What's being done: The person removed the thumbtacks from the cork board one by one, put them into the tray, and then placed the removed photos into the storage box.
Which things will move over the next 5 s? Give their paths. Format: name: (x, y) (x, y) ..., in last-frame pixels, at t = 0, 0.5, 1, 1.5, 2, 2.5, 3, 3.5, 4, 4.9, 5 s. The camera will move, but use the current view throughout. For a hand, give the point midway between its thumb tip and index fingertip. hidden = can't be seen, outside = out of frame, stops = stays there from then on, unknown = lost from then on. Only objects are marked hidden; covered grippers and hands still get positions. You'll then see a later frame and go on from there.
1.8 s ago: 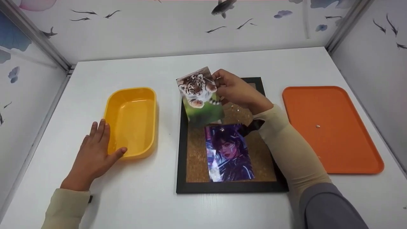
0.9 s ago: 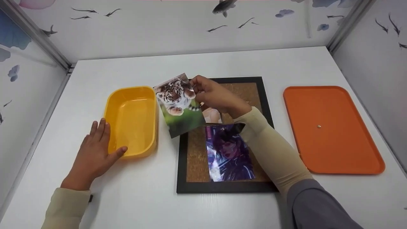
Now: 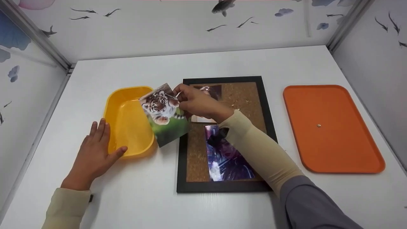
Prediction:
tiger cub photo: (164, 114) (157, 111) (147, 116) (139, 121) (133, 124) (129, 124) (128, 124) (126, 124) (127, 126) (128, 129) (128, 129)
right hand: (179, 103) (170, 100) (159, 105) (152, 110) (145, 113) (140, 114) (137, 114) (137, 114) (135, 116) (132, 120) (132, 121)

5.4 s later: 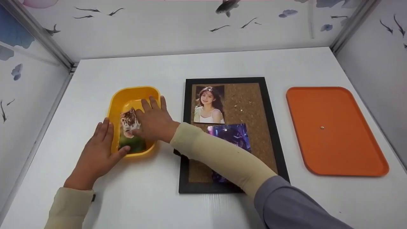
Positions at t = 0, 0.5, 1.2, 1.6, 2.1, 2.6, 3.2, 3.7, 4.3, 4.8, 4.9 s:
right hand: (138, 122) (140, 121) (145, 119) (154, 114) (178, 107) (196, 103) (207, 102) unknown

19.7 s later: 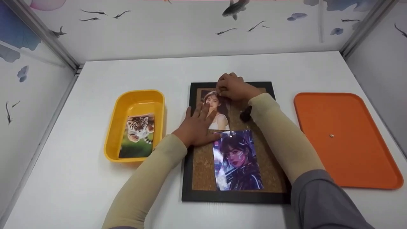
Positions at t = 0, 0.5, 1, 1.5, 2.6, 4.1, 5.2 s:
small silver thumbtack: (218, 94) (225, 95) (230, 96) (235, 98) (242, 104) (259, 114) (291, 126)
right hand: (222, 95) (229, 97) (235, 98) (236, 101) (247, 107) (263, 116) (294, 128)

